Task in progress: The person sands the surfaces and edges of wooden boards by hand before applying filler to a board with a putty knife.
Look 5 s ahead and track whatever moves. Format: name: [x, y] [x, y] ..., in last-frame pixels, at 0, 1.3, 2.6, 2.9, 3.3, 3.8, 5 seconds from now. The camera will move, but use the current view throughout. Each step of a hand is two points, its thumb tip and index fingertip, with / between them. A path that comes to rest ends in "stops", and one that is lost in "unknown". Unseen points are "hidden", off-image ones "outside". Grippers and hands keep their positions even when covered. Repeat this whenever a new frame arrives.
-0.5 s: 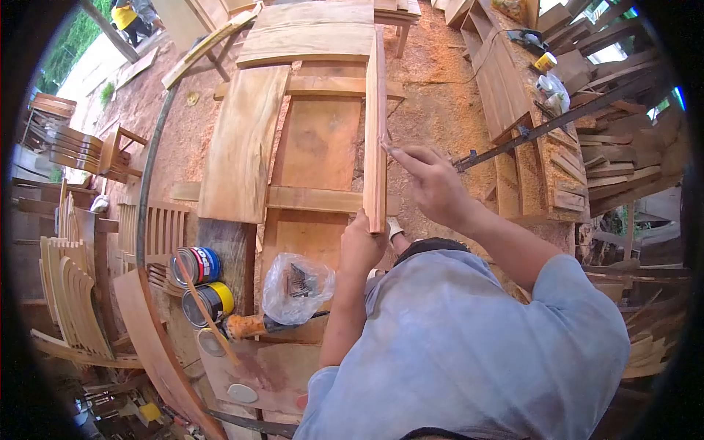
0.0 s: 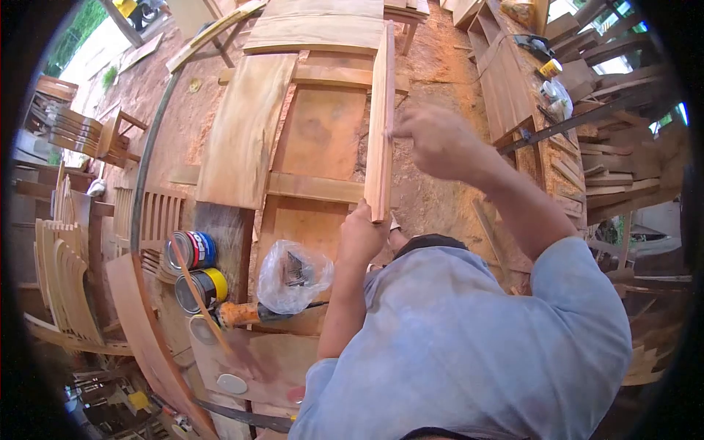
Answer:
right hand: [423, 143]/[398, 134] [411, 147]/[395, 128] [424, 172]/[398, 166] [424, 177]/[401, 159] [419, 157]/[393, 147] [423, 204]/[400, 189] [426, 196]/[403, 179]

